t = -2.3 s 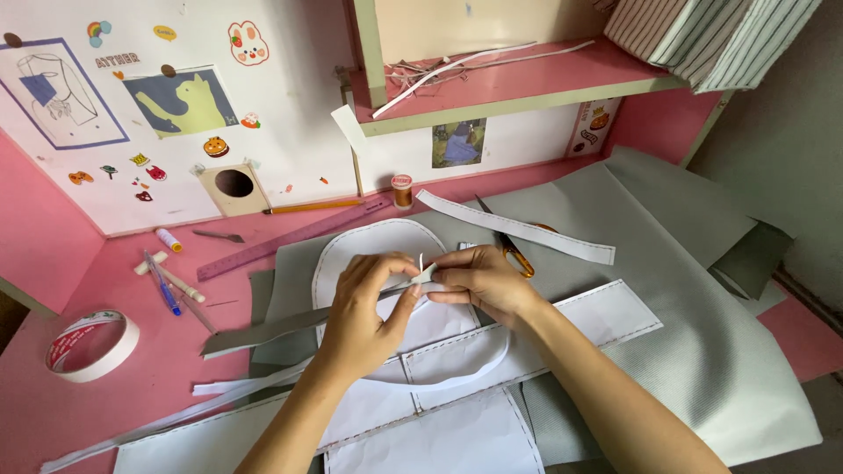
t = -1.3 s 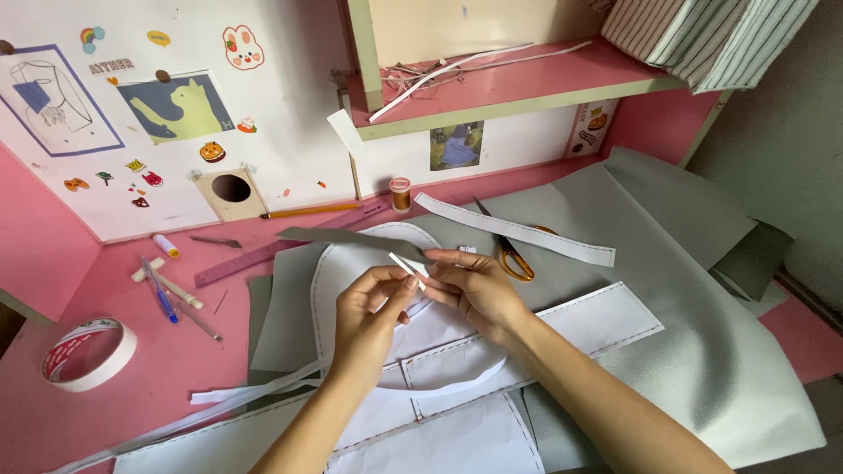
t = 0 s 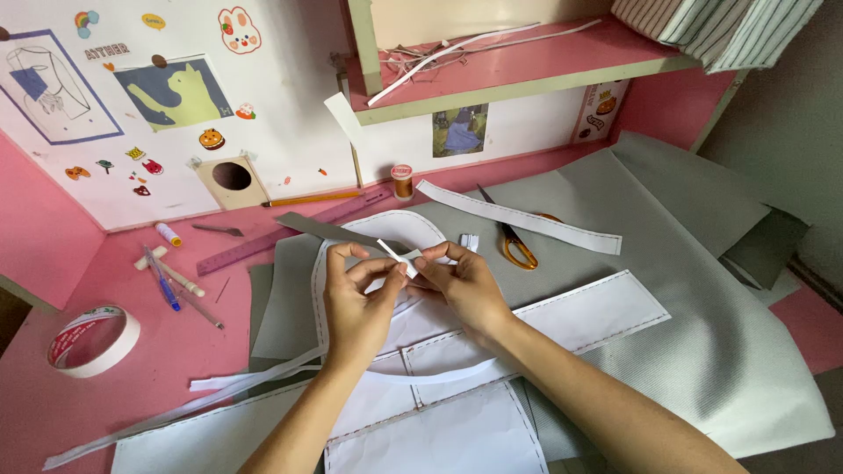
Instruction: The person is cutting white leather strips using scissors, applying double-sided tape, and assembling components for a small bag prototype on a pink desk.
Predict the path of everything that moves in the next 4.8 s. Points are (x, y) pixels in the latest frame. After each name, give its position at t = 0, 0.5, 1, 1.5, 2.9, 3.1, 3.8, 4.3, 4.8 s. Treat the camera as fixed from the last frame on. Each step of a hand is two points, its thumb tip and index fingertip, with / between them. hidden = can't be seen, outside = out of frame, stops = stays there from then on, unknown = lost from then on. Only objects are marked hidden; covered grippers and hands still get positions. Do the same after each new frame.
grey leather strip with white paper pattern: (353, 237) (352, 235) (355, 236) (353, 235) (328, 253) (326, 252) (323, 260) (333, 235) (332, 224)
left hand: (405, 268)/(370, 255) (399, 269)/(363, 255) (398, 271)/(360, 254) (406, 272)/(368, 251) (415, 272)/(397, 255) (408, 272)/(390, 257) (401, 275)/(387, 257) (403, 278)/(381, 246) (392, 261)/(353, 237)
right hand: (413, 261)/(414, 259) (411, 261)/(413, 261) (408, 270)/(412, 259) (417, 273)/(422, 260) (411, 265)/(411, 250) (410, 264)/(412, 249) (413, 268)/(409, 260) (421, 259)/(419, 274) (410, 273)/(410, 282)

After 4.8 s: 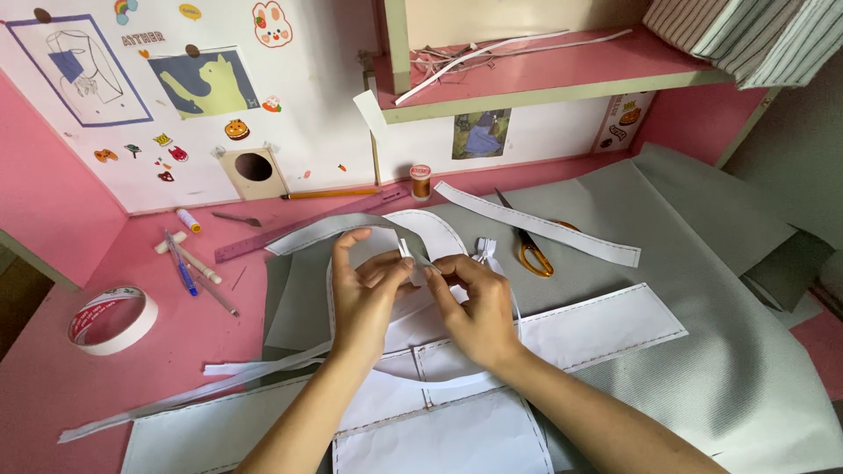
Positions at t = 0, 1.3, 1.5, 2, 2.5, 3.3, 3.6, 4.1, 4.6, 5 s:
grey leather strip with white paper pattern: (356, 219) (363, 223) (366, 220) (388, 225) (390, 226) (386, 225) (369, 218) (358, 222) (352, 224) (350, 222)
left hand: (412, 259)/(374, 232) (426, 266)/(422, 253) (426, 265)/(428, 254) (428, 276)/(428, 258) (425, 278)/(427, 263) (424, 276)/(423, 260) (426, 274)/(423, 256) (419, 272)/(422, 272) stops
right hand: (431, 271)/(430, 280) (437, 261)/(458, 248) (442, 258)/(464, 246) (438, 265)/(461, 247) (440, 270)/(457, 255) (439, 272)/(453, 257) (440, 277)/(454, 257) (440, 284)/(455, 254) stops

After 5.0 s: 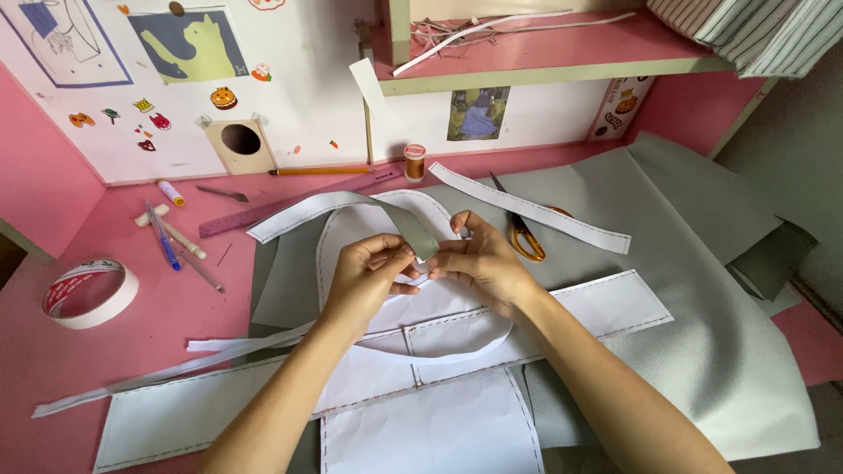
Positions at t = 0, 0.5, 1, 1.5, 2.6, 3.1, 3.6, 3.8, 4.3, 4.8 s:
grey leather strip with white paper pattern: (342, 198) (341, 200) (342, 213) (346, 203) (377, 224) (368, 204) (392, 213) (385, 221) (371, 230) (375, 214)
thin white tape backing: hidden hidden hidden (426, 250) (418, 264) (343, 170) (492, 4) hidden hidden hidden
left hand: (413, 250)/(416, 253) (413, 254)/(415, 253) (415, 255)/(417, 252) (416, 249)/(420, 242) (411, 267)/(416, 263) (337, 185)/(345, 181) (444, 32)/outside (468, 76)/(518, 9) (408, 246)/(400, 202) (392, 210)/(391, 207)
right hand: (430, 262)/(453, 231) (430, 264)/(445, 235) (429, 263)/(444, 231) (434, 249)/(459, 227) (432, 265)/(445, 246) (456, 252)/(463, 234) (469, 246)/(476, 225) (468, 242)/(477, 222) (514, 212)/(525, 199) (493, 204)/(495, 183)

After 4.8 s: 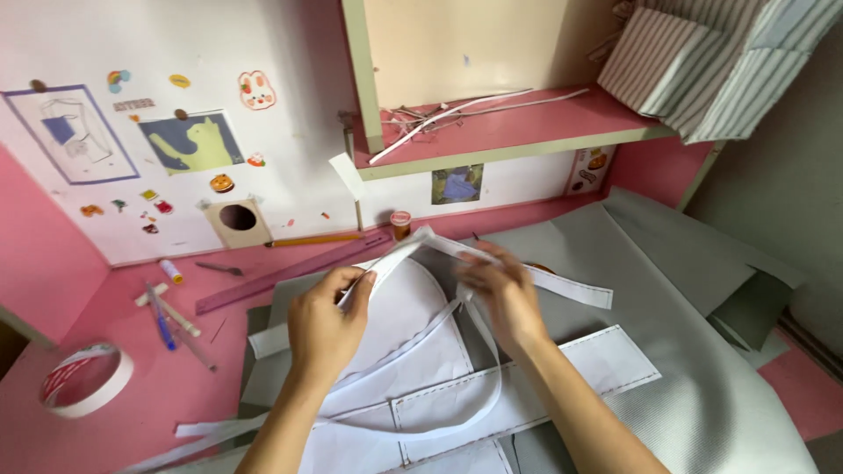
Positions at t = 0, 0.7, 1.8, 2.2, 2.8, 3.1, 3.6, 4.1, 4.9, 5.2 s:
grey leather strip with white paper pattern: (358, 287) (399, 322) (357, 357) (315, 395) (292, 410) (288, 412) (273, 411) (276, 402) (271, 398) (270, 398)
orange-handled scissors: (507, 263) (507, 263) (507, 263) (507, 263) (501, 272) (502, 273) (501, 290) (445, 303) (419, 314) (421, 314)
white strip with dashed outline: (527, 274) (527, 274) (527, 274) (527, 274) (527, 274) (527, 274) (489, 253) (484, 262) stops
left hand: (374, 282)/(373, 280) (432, 305)/(428, 317) (425, 310)/(416, 287) (410, 302)/(417, 298) (399, 299)/(406, 297) (411, 314)/(417, 309) (387, 292)/(394, 286) (374, 286)/(372, 276) (374, 289)/(355, 278) (375, 290)/(354, 279)
right hand: (470, 269)/(472, 249) (468, 266)/(437, 271) (439, 294)/(436, 293) (464, 296)/(453, 292) (505, 309)/(500, 266) (499, 308)/(502, 263) (490, 315)/(510, 300) (447, 328)/(431, 301) (421, 342)/(402, 302) (429, 343)/(412, 303)

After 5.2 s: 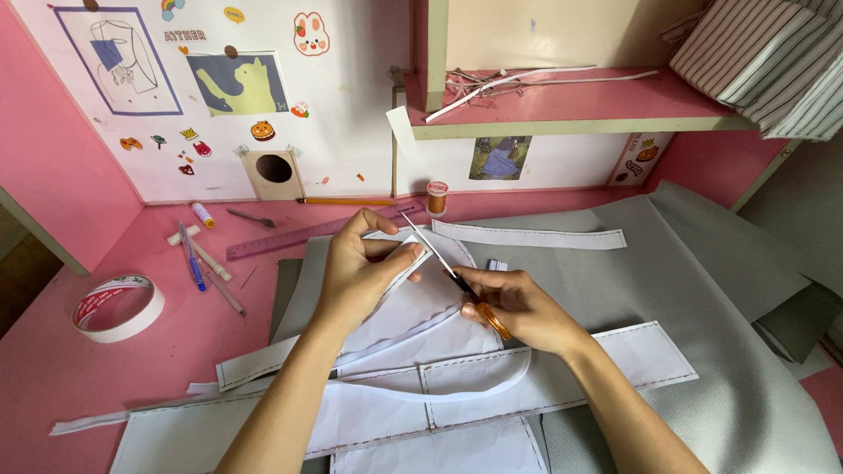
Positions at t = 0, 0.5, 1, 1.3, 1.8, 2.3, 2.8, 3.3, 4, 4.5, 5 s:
grey leather strip with white paper pattern: (306, 344) (304, 347) (301, 348) (301, 348) (301, 349) (303, 349) (305, 352) (379, 347) (437, 361) (440, 358) (430, 365)
orange-handled scissors: (460, 282) (461, 283) (459, 287) (459, 285) (454, 282) (453, 281) (469, 267) (443, 284) (458, 281) (456, 279) (451, 281)
left hand: (419, 250)/(399, 236) (418, 250)/(396, 236) (413, 250)/(392, 235) (414, 251)/(391, 235) (420, 253)/(394, 238) (421, 256)/(393, 238) (419, 239)/(416, 223) (399, 227)/(396, 219) (430, 241)/(421, 244) stops
right hand: (466, 312)/(451, 270) (464, 310)/(448, 272) (461, 315)/(446, 273) (462, 315)/(447, 273) (451, 309)/(439, 268) (455, 311)/(445, 271) (466, 285)/(449, 264) (441, 316)/(435, 273) (453, 299)/(442, 266) (444, 293)/(430, 255) (440, 300)/(433, 259)

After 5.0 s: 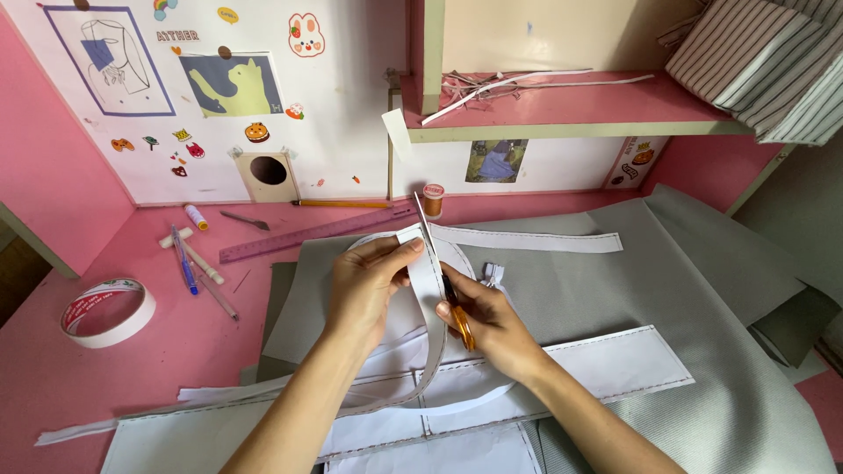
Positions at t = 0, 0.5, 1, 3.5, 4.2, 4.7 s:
grey leather strip with white paper pattern: (427, 373) (421, 373) (369, 364) (349, 372) (387, 310) (386, 314)
orange-handled scissors: (448, 287) (447, 289) (525, 247) (518, 260) stops
left hand: (426, 244)/(417, 246) (426, 246)/(416, 244) (362, 251)/(363, 256) (409, 312)/(383, 287) (443, 281)/(455, 258) (460, 289)/(459, 289)
right hand: (437, 306)/(430, 264) (437, 313)/(435, 271) (501, 263)/(523, 238) (438, 336)/(425, 294) (478, 263)/(475, 261) (458, 277)/(463, 247)

